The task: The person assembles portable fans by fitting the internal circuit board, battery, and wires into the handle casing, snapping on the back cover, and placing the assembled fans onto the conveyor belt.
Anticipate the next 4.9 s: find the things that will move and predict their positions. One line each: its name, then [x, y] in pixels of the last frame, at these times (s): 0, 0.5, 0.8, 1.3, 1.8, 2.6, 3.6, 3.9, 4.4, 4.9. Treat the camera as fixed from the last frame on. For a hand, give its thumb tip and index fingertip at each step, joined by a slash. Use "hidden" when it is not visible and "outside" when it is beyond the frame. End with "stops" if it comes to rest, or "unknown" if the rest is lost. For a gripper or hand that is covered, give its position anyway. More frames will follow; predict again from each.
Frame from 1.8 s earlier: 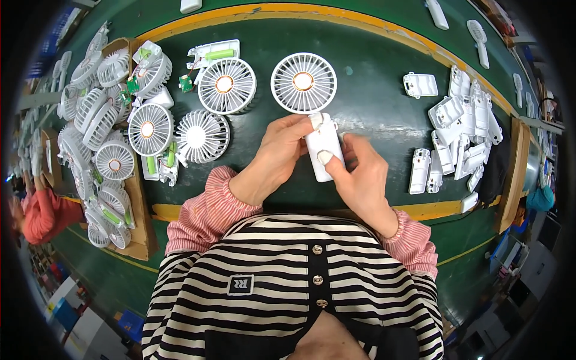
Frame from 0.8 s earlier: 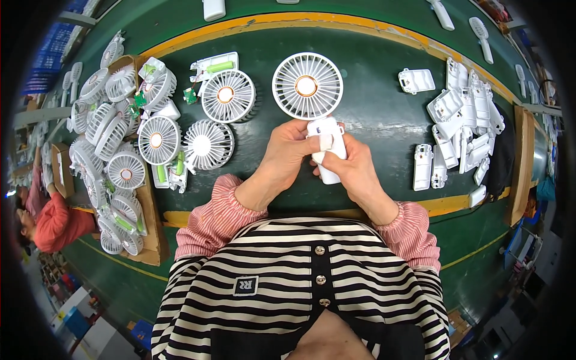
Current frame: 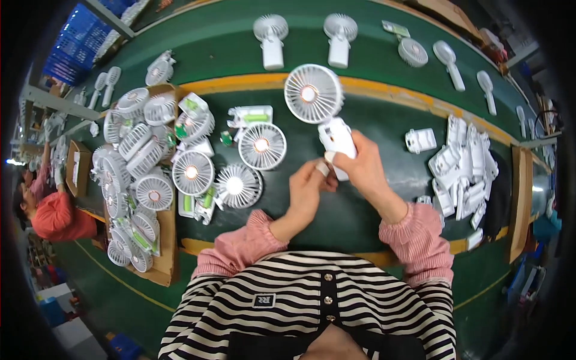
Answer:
white handheld fan with closed handle: [323, 115] [246, 35] [252, 41] stops
white fan with green battery and wired circuit board: [407, 46] [407, 46] [407, 46] [423, 49] [428, 90] [389, 181] [384, 200] [414, 183] [380, 186] [358, 188]
white fan with open handle casing: [160, 69] [160, 69] [160, 69] [160, 69] [187, 60] [73, 120] hidden hidden hidden hidden
left hand: [323, 168]/[332, 163] [336, 186]/[340, 180] [341, 192]/[343, 184] [250, 81]/[239, 58] [204, 69]/[193, 49] [78, 120]/[67, 116] [349, 166]/[369, 142] [350, 179]/[349, 170] [334, 182]/[342, 190] [341, 208]/[348, 195]
right hand: [329, 155]/[331, 145] [253, 56]/[262, 39] [408, 44]/[416, 45] [423, 53]/[440, 54] [448, 92]/[447, 81] [428, 170]/[431, 133] [387, 227]/[390, 201] [423, 201]/[447, 172] [417, 149]/[404, 143] [372, 135]/[364, 143]

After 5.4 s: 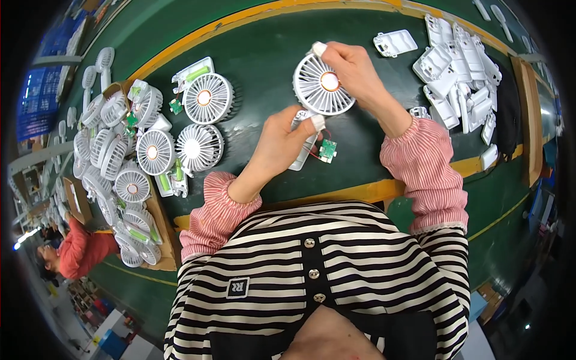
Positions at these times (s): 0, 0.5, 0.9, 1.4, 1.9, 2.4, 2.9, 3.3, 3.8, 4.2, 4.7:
white fan with green battery and wired circuit board: [316, 103] [279, 89] [294, 98] [290, 97] [295, 96] [299, 99] [299, 102] [300, 102] [300, 101] [300, 104] [305, 106]
left hand: [318, 122]/[318, 121] [281, 93]/[292, 99] [292, 113]/[305, 112] [282, 103]/[297, 103] [289, 102]/[303, 104] [284, 100]/[307, 98] [285, 99]/[308, 99] [286, 100]/[307, 99] [291, 103]/[309, 106] [304, 116]/[312, 117] [305, 119]/[312, 120]
right hand: [316, 50]/[320, 66] [329, 110]/[329, 93] [300, 122]/[291, 110] [308, 130]/[305, 124] [319, 125]/[315, 120] [325, 103]/[319, 98] [323, 107]/[317, 102] [323, 111]/[319, 105] [324, 118]/[318, 111] [323, 122]/[320, 115] [327, 125]/[326, 120]

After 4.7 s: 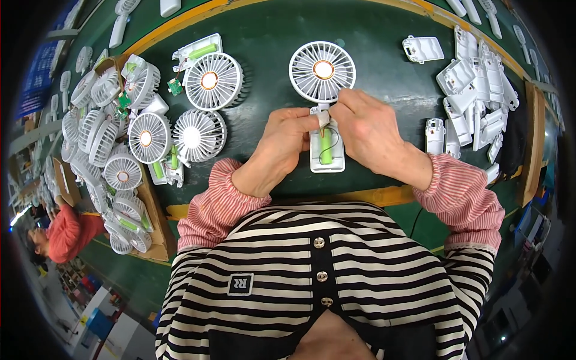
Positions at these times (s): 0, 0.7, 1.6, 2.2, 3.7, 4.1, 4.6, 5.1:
white fan with green battery and wired circuit board: [324, 101] [311, 88] [303, 78] [319, 92] [317, 102] stops
white plastic handle cover: [423, 49] [423, 49] [423, 49] [423, 49] [366, 114] [328, 145] [329, 141] [328, 138]
left hand: [323, 115]/[328, 117] [317, 106]/[323, 101] [312, 98]/[318, 88] [320, 112]/[325, 104] [316, 117]/[328, 115] [304, 98]/[326, 105] stops
right hand: [345, 125]/[346, 121] [342, 126]/[340, 111] [340, 144]/[342, 104] [336, 154]/[324, 133] [367, 140]/[379, 106] [335, 173]/[346, 136] [336, 162]/[346, 127] [332, 160]/[344, 129]

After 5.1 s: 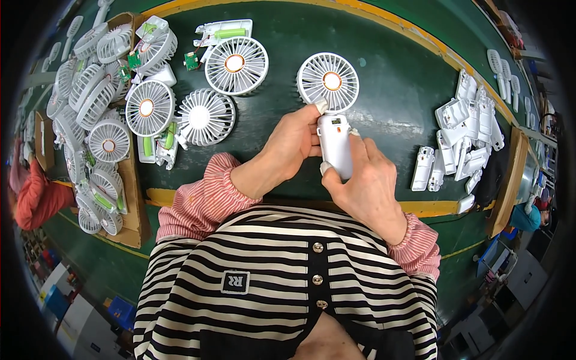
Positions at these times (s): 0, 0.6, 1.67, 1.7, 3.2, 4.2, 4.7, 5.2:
white fan with green battery and wired circuit board: [330, 107] [330, 108] [327, 100] [328, 101] [329, 102] [328, 96] [332, 97] [336, 95]
white plastic handle cover: [337, 147] [336, 145] [342, 138] [342, 138] [335, 136] [349, 140] stops
left hand: [321, 101]/[338, 114] [332, 118]/[338, 121] [333, 111]/[341, 112] [333, 112]/[339, 115] [333, 109]/[338, 115] [338, 112]/[344, 109] [345, 130]/[349, 109] [347, 127]/[351, 111]
right hand: [335, 168]/[353, 141] [332, 164]/[349, 141] [329, 152]/[351, 127] [330, 153]/[351, 128] [329, 147]/[347, 126] [323, 146]/[324, 135] [330, 146]/[328, 131] [335, 145]/[329, 130]

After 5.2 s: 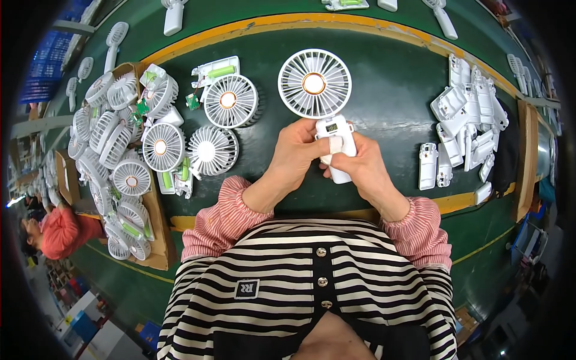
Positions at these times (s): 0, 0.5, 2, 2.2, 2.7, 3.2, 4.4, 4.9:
white fan with green battery and wired circuit board: [323, 110] [327, 104] [319, 116] [326, 128] [331, 177] [336, 182] [321, 122] [322, 121]
white plastic handle cover: [337, 148] [343, 142] [315, 165] [321, 173] [328, 212] [330, 213] [331, 162] [332, 161]
white fan with open handle and green battery: [342, 4] [342, 4] [203, 94] [203, 89] stops
left hand: [337, 138]/[340, 122] [335, 130]/[338, 119] [317, 121]/[317, 107] [329, 155]/[335, 142] [323, 213]/[343, 189] [325, 219]/[345, 189] [328, 165]/[333, 135] [325, 159]/[334, 135]
right hand: [330, 157]/[325, 144] [329, 149]/[326, 137] [237, 107]/[222, 69] [310, 74]/[312, 46] [316, 111]/[332, 123] [350, 129]/[355, 140] [328, 150]/[341, 141] [327, 146]/[346, 141]

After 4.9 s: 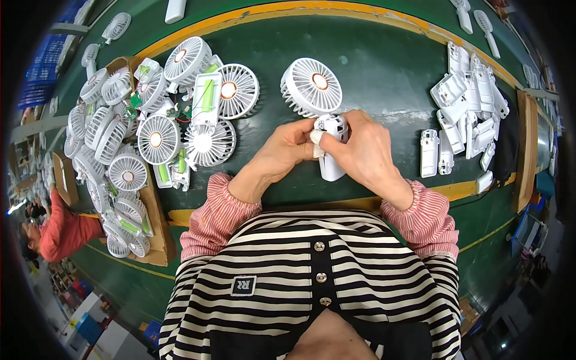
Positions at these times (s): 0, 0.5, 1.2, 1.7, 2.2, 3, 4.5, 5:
white fan with green battery and wired circuit board: [320, 110] [307, 108] [313, 109] stops
white plastic handle cover: [332, 148] [364, 125] [371, 108] stops
left hand: [324, 148]/[333, 124] [305, 121]/[319, 119] [296, 111]/[316, 120] [301, 112]/[316, 123] [299, 114]/[314, 120] [306, 113]/[320, 121] [314, 124]/[321, 128] [312, 123]/[318, 128]
right hand: [326, 135]/[345, 129] [349, 121]/[368, 106] [336, 129]/[330, 121] [338, 124]/[332, 116] [333, 122]/[331, 114] [337, 127]/[330, 116] [335, 132]/[335, 126] [335, 129]/[333, 124]

